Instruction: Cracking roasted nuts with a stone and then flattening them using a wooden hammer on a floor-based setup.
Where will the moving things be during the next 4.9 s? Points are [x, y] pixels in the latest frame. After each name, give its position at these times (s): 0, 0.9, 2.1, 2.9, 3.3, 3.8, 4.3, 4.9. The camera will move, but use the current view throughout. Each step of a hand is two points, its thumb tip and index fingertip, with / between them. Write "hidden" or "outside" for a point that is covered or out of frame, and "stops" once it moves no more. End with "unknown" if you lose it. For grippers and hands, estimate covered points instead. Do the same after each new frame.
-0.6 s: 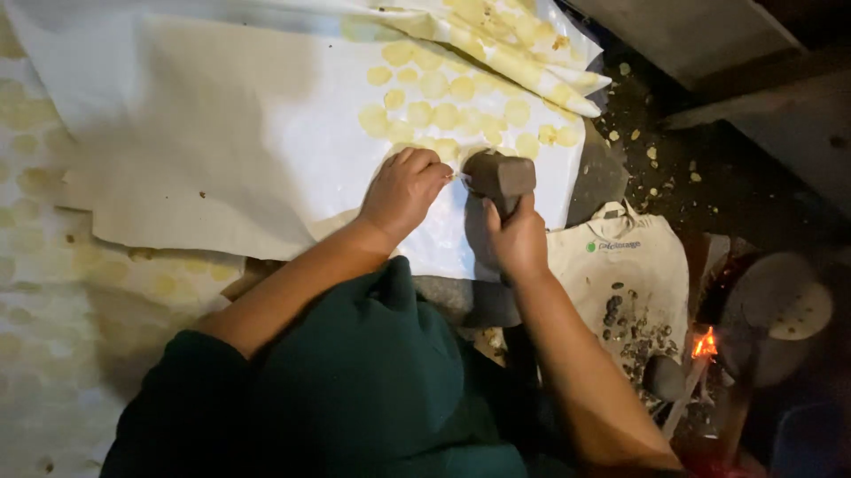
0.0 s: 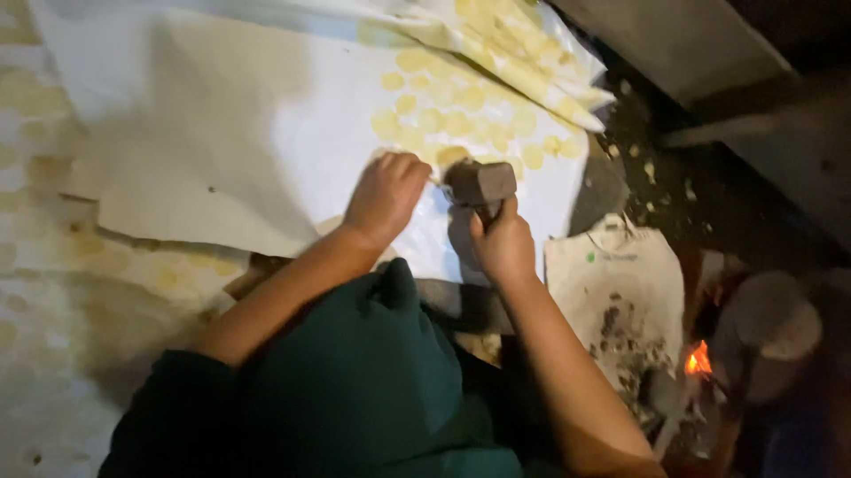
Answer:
block-headed hammer: [483, 187] [618, 145] [510, 145] [464, 174] [501, 163] [470, 176] [470, 156] [663, 143]
left hand: [422, 173]/[425, 165] [400, 161]/[399, 153] [401, 164]/[403, 146] [396, 160]/[395, 151] [399, 168]/[393, 141] [388, 169]/[386, 166] [389, 173]/[394, 158] [416, 156]/[413, 119]
right hand: [477, 209]/[503, 195] [559, 192]/[555, 196] [495, 173]/[518, 171] [459, 206]/[487, 178] [481, 193]/[499, 179] [467, 199]/[492, 179] [466, 192]/[474, 181] [559, 138]/[574, 142]

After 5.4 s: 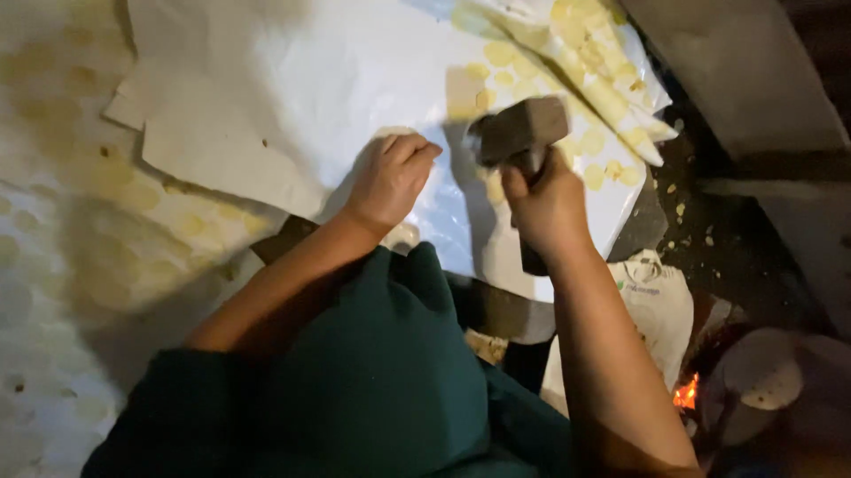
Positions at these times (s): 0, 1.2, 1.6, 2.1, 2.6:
block-headed hammer: [523, 139] [519, 143] [463, 128] [642, 78] [492, 160]
left hand: [431, 170]/[438, 153] [420, 141]/[431, 117] [413, 140]/[405, 105] [429, 165]/[434, 132] [422, 152]/[433, 121]
right hand: [497, 178]/[517, 171] [506, 174]/[515, 168] [461, 163]/[496, 138] [609, 129]/[611, 145] [484, 191]/[508, 184]

